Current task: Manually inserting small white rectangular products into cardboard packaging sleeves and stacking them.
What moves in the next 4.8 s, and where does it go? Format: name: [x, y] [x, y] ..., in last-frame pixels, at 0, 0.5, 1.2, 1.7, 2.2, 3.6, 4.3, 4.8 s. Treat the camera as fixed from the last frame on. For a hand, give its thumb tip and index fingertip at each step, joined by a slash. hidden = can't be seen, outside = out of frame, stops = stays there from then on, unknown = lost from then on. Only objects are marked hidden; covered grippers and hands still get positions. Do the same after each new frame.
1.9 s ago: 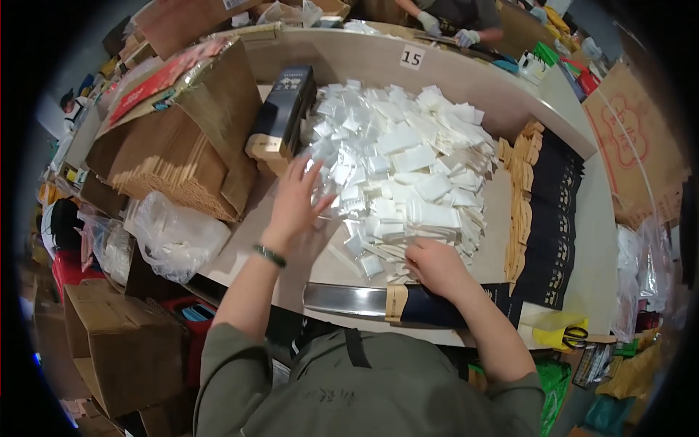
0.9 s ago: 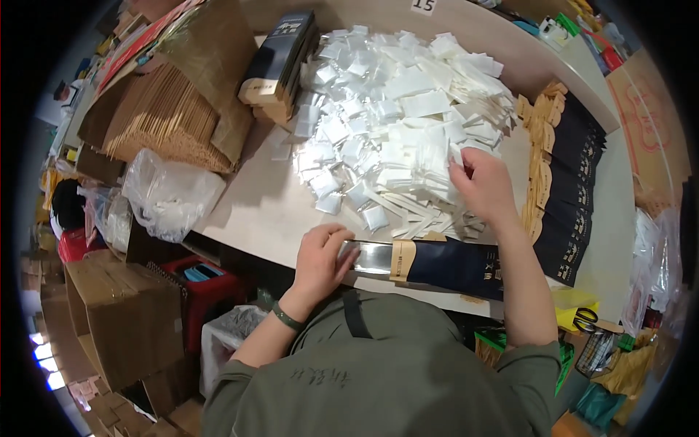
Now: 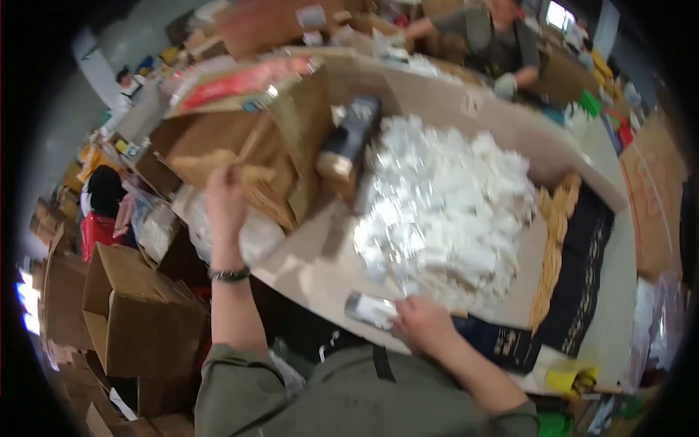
metal guide scoop: [369, 310] [369, 310] [399, 319] [477, 365] [407, 323] [387, 304] stops
navy paper sleeve: [494, 342] [480, 329] [500, 343] hidden hidden hidden hidden hidden
navy paper sleeve: hidden hidden hidden [508, 337] [503, 333] [480, 333] [480, 333] [485, 330]
pair of wooden chopsticks: [233, 170] [372, 312] hidden hidden hidden hidden hidden hidden
pair of wooden chopsticks: hidden hidden hidden hidden hidden hidden [240, 138] [367, 295]
white folded napkin: hidden hidden hidden hidden hidden [468, 248] [381, 296] [393, 309]
left hand: [240, 176]/[242, 169] [332, 304]/[331, 301] [394, 319]/[401, 294] [432, 370]/[436, 351] [370, 333]/[380, 307] [251, 158]/[249, 147] [226, 174]/[227, 169] [333, 288]/[333, 289]
right hand: [396, 323]/[403, 312] [419, 346]/[428, 328] [421, 338]/[417, 323] [445, 333]/[451, 319] [438, 320]/[443, 325] [475, 256]/[481, 255] [394, 314]/[392, 309] [416, 322]/[424, 313]

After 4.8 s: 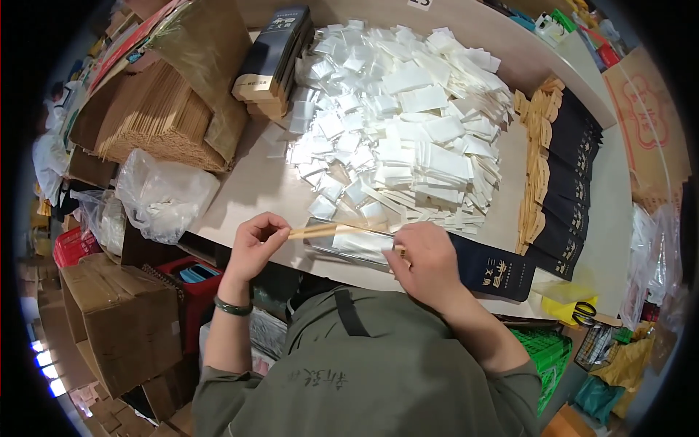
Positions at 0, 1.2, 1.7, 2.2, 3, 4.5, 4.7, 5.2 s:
metal guide scoop: [347, 246] [347, 246] [370, 196] [383, 229] [340, 251] stops
navy paper sleeve: [475, 265] [482, 270] [557, 256] [552, 260] [552, 260] hidden hidden hidden
navy paper sleeve: hidden hidden [476, 264] [487, 271] [461, 268] [461, 268] [465, 275] [465, 264]
pair of wooden chopsticks: hidden hidden hidden hidden hidden hidden [180, 88] [279, 238]
left hand: [286, 229]/[287, 229] [370, 254]/[367, 226] [352, 248]/[342, 228] [357, 258]/[351, 231] [330, 214]/[314, 196] [175, 104]/[175, 102] [173, 102]/[173, 101] [237, 239]/[242, 238]
right hand: [389, 256]/[397, 244] [377, 263]/[381, 247] [490, 225]/[502, 217] [417, 255]/[435, 257] [475, 221]/[480, 221] [369, 257]/[366, 251] [365, 262]/[367, 250] [397, 288]/[403, 269]

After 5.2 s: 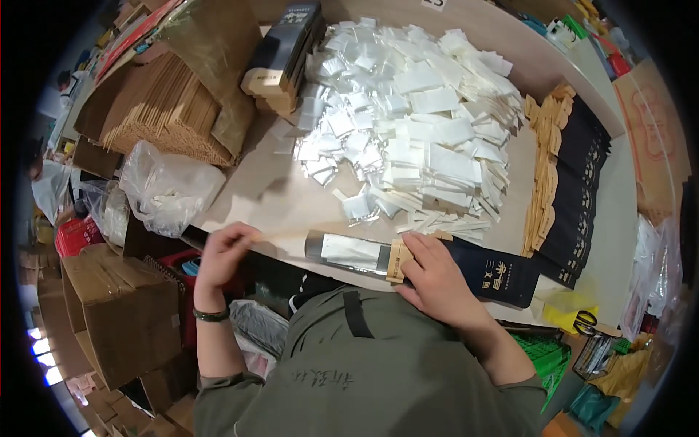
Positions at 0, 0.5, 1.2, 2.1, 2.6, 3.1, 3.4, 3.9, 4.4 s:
metal guide scoop: [347, 253] [356, 232] [382, 235] [381, 252] [380, 251] [380, 251] [380, 251] [383, 247] [364, 239]
navy paper sleeve: [472, 269] [463, 272] [559, 273] [559, 273] hidden hidden hidden hidden hidden
navy paper sleeve: hidden hidden [465, 267] [497, 276] [485, 271] stops
pair of wooden chopsticks: [286, 234] [363, 235] hidden hidden hidden hidden hidden hidden hidden
white folded napkin: hidden hidden hidden hidden hidden hidden hidden [443, 161] [372, 237]
small clear plastic packet: hidden hidden hidden hidden hidden hidden [363, 209] [357, 239] [339, 229]
left hand: [243, 233]/[248, 232] [350, 234]/[351, 223] [369, 281]/[369, 251] [359, 263]/[378, 225] outside outside/[204, 414] [355, 217]/[354, 198] [354, 244]/[355, 228] [183, 83]/[177, 81]
right hand: [402, 289]/[409, 270] [391, 276]/[397, 252] [480, 267]/[495, 246] [411, 252]/[416, 253] [485, 221]/[492, 221] [495, 223]/[498, 220] [497, 220]/[502, 222] [456, 170]/[462, 168] [394, 250]/[398, 247]

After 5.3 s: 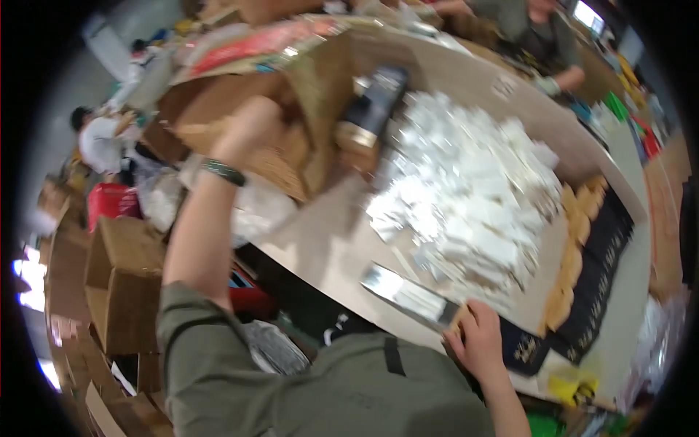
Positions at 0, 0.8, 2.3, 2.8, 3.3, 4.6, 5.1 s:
metal guide scoop: [406, 296] [406, 296] [482, 363] [419, 311] [406, 300] stops
navy paper sleeve: hidden hidden [527, 344] [523, 333] [499, 336] stops
white folded napkin: hidden hidden hidden hidden hidden [483, 240] [426, 269]
small clear plastic packet: hidden hidden hidden hidden [404, 207] [393, 295] [397, 295]
left hand: [274, 123]/[266, 128] [388, 274]/[393, 275] [437, 362]/[450, 343] [393, 326]/[407, 291] [402, 222]/[403, 196] [387, 285]/[389, 280] [273, 113]/[268, 109]
right hand: [449, 337]/[462, 317] [445, 335]/[460, 321] [453, 337]/[462, 318] [440, 312]/[444, 314] [512, 278]/[514, 276] [497, 243]/[499, 241] [431, 277]/[435, 275]

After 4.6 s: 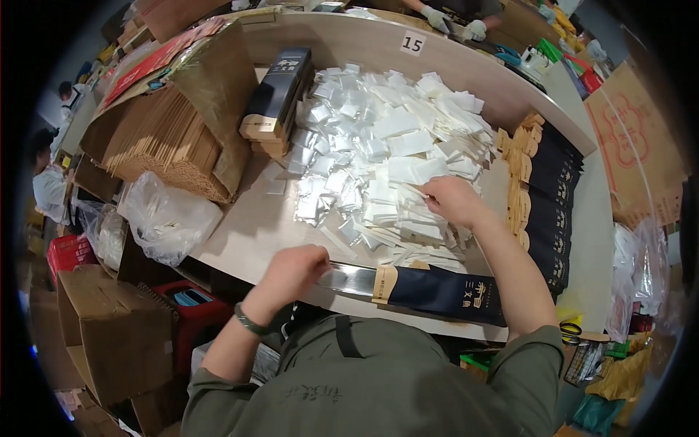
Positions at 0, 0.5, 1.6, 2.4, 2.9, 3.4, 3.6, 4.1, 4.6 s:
metal guide scoop: [349, 280] [349, 280] [349, 280] [369, 247] [380, 261] [363, 287] [340, 281] stops
navy paper sleeve: [439, 292] [439, 292] [446, 290] [546, 266] hidden hidden hidden hidden hidden
navy paper sleeve: hidden hidden hidden [445, 293] [476, 300] [463, 290] [449, 294] stops
white folded napkin: [415, 199] [357, 241] hidden hidden hidden hidden hidden hidden hidden
small clear plastic packet: hidden hidden hidden hidden hidden hidden hidden [286, 199] [341, 279]
left hand: [324, 266]/[324, 260] [179, 127]/[175, 124] [335, 278]/[335, 271] [338, 279]/[328, 258] [353, 296]/[347, 277] [339, 303]/[347, 266] [324, 242]/[308, 212] [281, 207]/[277, 196] [289, 244]/[288, 224]
right hand: [430, 199]/[432, 197] [364, 248]/[369, 245] [375, 304]/[382, 286] [445, 260]/[457, 255] [400, 285]/[412, 286] [381, 283]/[387, 284] [442, 238]/[448, 240] [466, 242]/[471, 240] [434, 205]/[438, 204]

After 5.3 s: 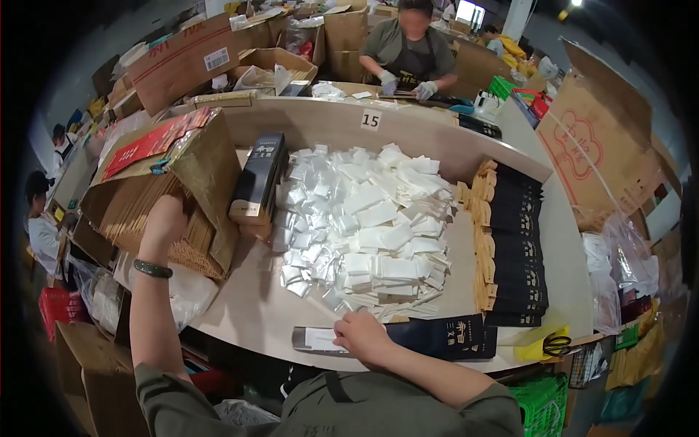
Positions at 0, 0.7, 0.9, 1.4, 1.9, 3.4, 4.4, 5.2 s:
metal guide scoop: [317, 341] [317, 341] [339, 312] [349, 330] [431, 347] [329, 333] stops
navy paper sleeve: [435, 336] [428, 328] [431, 330] [452, 336] hidden hidden hidden hidden
navy paper sleeve: hidden hidden hidden hidden [476, 338] [425, 326] [425, 326] [450, 333]
pair of wooden chopsticks: hidden [329, 329] [345, 323] hidden hidden hidden hidden hidden
white folded napkin: [323, 339] [337, 333] hidden hidden hidden hidden hidden hidden
white folded napkin: hidden hidden hidden hidden hidden [393, 263] [328, 328] [334, 332]
left hand: [185, 211]/[181, 207] [302, 332]/[299, 329] [336, 325]/[331, 317] [346, 340]/[343, 312] [387, 370]/[391, 344] [294, 293]/[293, 285] [169, 202]/[167, 195] [166, 222]/[166, 215]
right hand: [336, 342]/[342, 335] [371, 352]/[375, 335] [366, 349]/[368, 330] [370, 350]/[362, 332] [401, 353]/[404, 335] [403, 269]/[406, 267] [349, 335]/[348, 325] [368, 345]/[372, 340]

